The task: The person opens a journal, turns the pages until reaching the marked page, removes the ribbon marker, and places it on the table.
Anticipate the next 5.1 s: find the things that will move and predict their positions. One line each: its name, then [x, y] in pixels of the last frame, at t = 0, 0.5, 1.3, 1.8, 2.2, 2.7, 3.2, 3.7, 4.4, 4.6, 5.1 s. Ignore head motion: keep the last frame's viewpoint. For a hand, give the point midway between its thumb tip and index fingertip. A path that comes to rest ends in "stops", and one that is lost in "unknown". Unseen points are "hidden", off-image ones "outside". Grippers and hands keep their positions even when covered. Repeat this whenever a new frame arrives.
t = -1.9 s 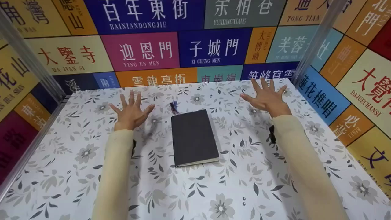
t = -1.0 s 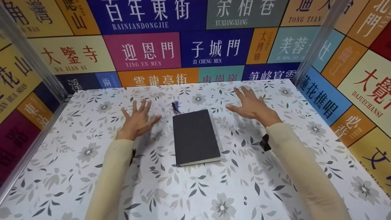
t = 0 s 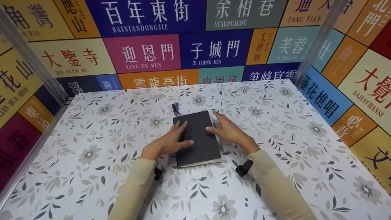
black journal with white pages: [197, 138] [197, 139] [196, 138] [196, 137] [196, 136] [195, 135] [193, 134] [192, 136] [190, 136] [186, 136] [176, 138]
left hand: [193, 128] [198, 137] [199, 138] [199, 138] [197, 137] [197, 126] [192, 114] [189, 111] [181, 115] [173, 118] [151, 134]
right hand: [214, 116] [210, 120] [213, 123] [213, 122] [214, 119] [211, 114] [199, 121] [191, 128] [202, 138] stops

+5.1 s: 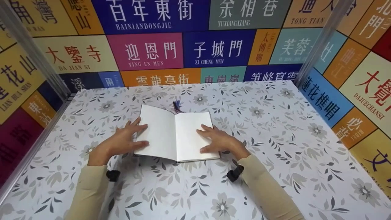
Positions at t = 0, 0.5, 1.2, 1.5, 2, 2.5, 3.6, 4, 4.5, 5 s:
left hand: [153, 132] [165, 138] [180, 135] [182, 135] [184, 134] unknown

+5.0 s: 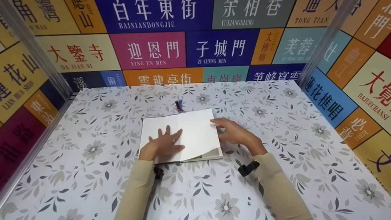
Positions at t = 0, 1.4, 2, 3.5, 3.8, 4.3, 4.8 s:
right hand: [217, 127] [213, 117] [214, 117] [184, 146] [183, 148] unknown

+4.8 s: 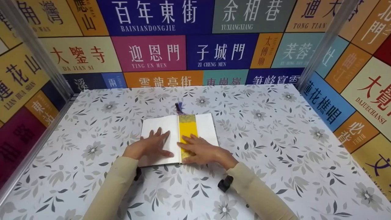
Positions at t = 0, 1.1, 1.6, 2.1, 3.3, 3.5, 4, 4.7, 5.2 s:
yellow bookmark with purple tassel: [189, 137] [189, 137] [189, 137] [189, 137] [186, 139] [187, 137] [190, 114] [227, 104] [228, 103]

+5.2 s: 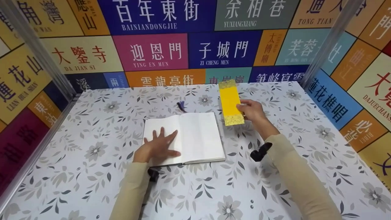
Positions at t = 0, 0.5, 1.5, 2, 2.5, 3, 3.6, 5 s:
yellow bookmark with purple tassel: [231, 102] [233, 124] [236, 133] stops
right hand: [242, 100] [244, 120] [245, 131] [245, 132] [220, 130] [203, 145] [207, 151] [212, 144]

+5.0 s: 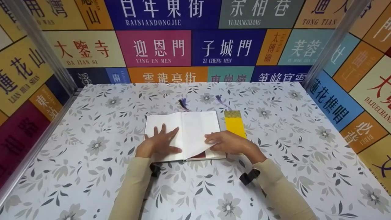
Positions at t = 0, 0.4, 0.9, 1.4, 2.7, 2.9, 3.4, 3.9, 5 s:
right hand: [213, 142] [220, 122] [221, 120] [221, 123] [212, 113] [205, 111] [187, 126] [185, 140] [189, 132]

